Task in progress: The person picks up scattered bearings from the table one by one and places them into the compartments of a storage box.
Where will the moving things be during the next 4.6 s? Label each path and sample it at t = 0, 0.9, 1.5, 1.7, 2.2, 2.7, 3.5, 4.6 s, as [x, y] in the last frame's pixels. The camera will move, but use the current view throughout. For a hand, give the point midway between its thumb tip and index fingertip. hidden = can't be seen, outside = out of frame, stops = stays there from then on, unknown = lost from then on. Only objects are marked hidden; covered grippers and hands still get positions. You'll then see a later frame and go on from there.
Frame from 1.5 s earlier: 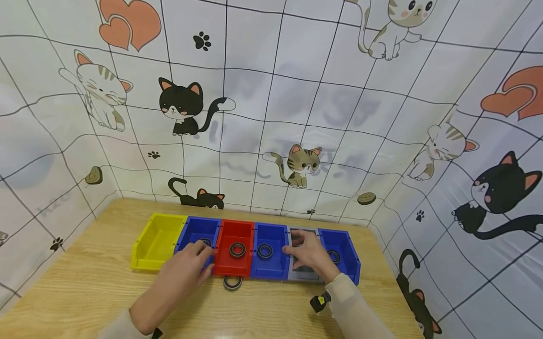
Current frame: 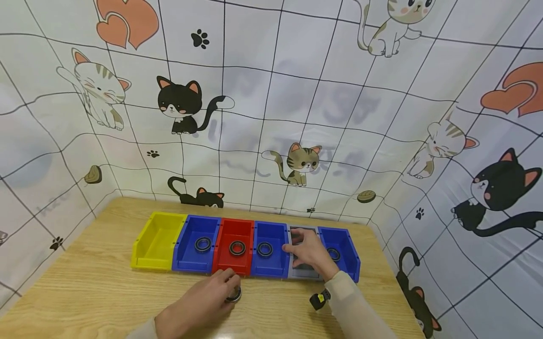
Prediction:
black and silver ring bearing: [232, 293] [232, 295] [233, 295] [231, 294] [227, 288] [217, 269] [198, 244] [166, 231]
left hand: [239, 299] [240, 301] [240, 301] [240, 299] [237, 292] [227, 276] [209, 248] [175, 232]

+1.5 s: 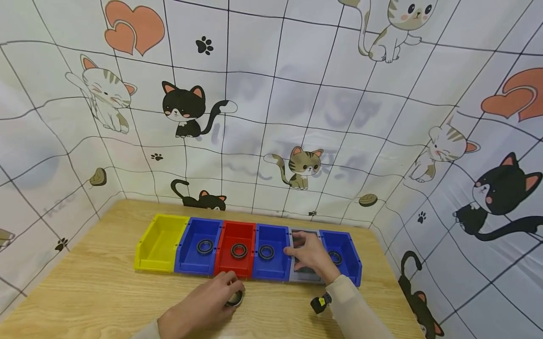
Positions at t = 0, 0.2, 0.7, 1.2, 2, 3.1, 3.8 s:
black and silver ring bearing: [234, 297] [233, 296] [229, 290] [219, 270] [200, 246] [169, 233] [171, 238]
left hand: [242, 303] [242, 301] [238, 294] [229, 277] [211, 249] [178, 234] [180, 238]

